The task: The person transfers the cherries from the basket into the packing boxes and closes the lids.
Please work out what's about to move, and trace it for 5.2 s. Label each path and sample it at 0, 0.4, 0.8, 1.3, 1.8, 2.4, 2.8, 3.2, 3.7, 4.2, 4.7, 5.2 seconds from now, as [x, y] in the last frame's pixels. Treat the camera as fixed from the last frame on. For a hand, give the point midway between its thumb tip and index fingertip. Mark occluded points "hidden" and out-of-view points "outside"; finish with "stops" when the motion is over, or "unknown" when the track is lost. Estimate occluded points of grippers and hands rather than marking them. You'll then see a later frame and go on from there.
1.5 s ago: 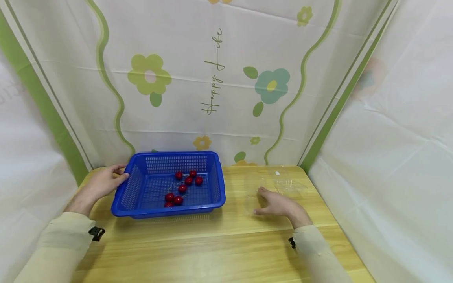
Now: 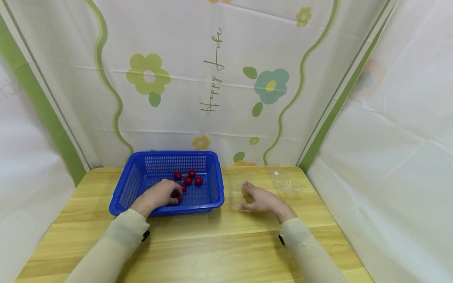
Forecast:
red cherry: [176, 198] [170, 193] [173, 190] [191, 184] [207, 180] [227, 184] [235, 188] [238, 196] stops
left hand: [178, 201] [171, 196] [174, 193] [190, 186] [208, 184] [230, 188] [238, 193] [239, 200] [236, 202] [239, 199] [233, 202] [221, 212]

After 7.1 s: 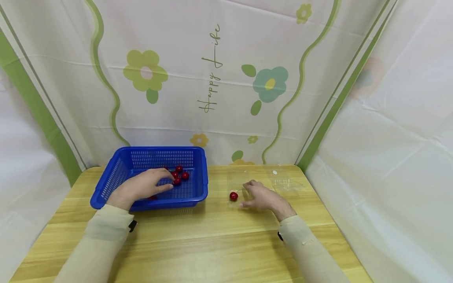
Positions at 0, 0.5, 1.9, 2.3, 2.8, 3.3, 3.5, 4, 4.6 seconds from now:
red cherry: [148, 188] [148, 188] [150, 189] [160, 187] [172, 184] [180, 182] [184, 180] [193, 178] [205, 178]
left hand: [172, 187] [154, 190] [151, 194] [161, 191] [173, 189] [182, 186] [186, 185] [194, 181] [206, 181]

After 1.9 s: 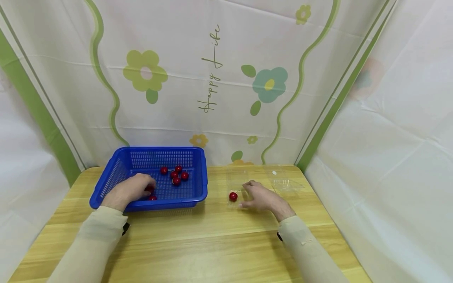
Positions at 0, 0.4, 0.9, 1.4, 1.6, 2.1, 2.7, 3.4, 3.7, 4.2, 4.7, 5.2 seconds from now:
red cherry: [150, 189] [160, 187] [171, 184] [180, 182] [184, 180] [192, 178] [205, 178] [222, 189] [226, 193] [231, 199] [235, 202] [236, 201]
left hand: [150, 194] [160, 192] [173, 189] [182, 186] [186, 185] [194, 181] [206, 181] [221, 193] [226, 197] [232, 201] [237, 202] [232, 196]

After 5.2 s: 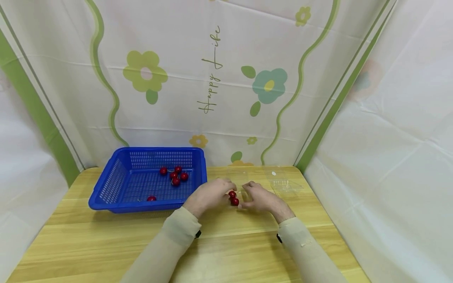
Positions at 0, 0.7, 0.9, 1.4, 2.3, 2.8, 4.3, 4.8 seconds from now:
red cherry: [151, 199] [151, 199] [151, 199] [151, 199] [151, 199] [152, 196] [168, 182] [179, 179]
left hand: [232, 197] [211, 188] [204, 187] [189, 186] [160, 194] [153, 201] [169, 186] [181, 183]

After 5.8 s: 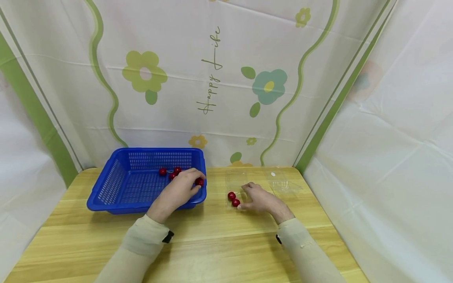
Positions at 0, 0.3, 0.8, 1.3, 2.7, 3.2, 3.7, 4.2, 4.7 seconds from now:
red cherry: [200, 182] [206, 183] [216, 186] [226, 190] [244, 196] [240, 196] stops
left hand: [202, 185] [208, 186] [218, 189] [228, 194] [240, 195] [233, 187] [219, 179] [203, 172] [192, 173]

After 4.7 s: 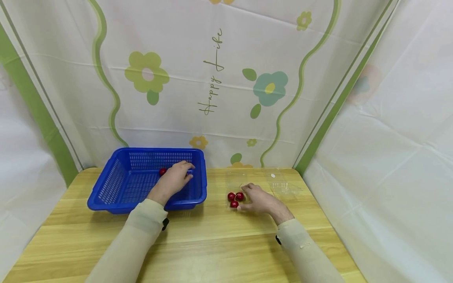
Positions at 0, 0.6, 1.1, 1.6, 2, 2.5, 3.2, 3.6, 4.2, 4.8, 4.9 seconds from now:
red cherry: hidden hidden hidden [179, 187] [184, 184] [190, 179] [198, 176] [204, 176] [217, 184] [229, 192] [232, 193]
left hand: [192, 173] [183, 183] [180, 189] [180, 192] [185, 190] [192, 181] [200, 177] [206, 178] [219, 187] [231, 195] [233, 196]

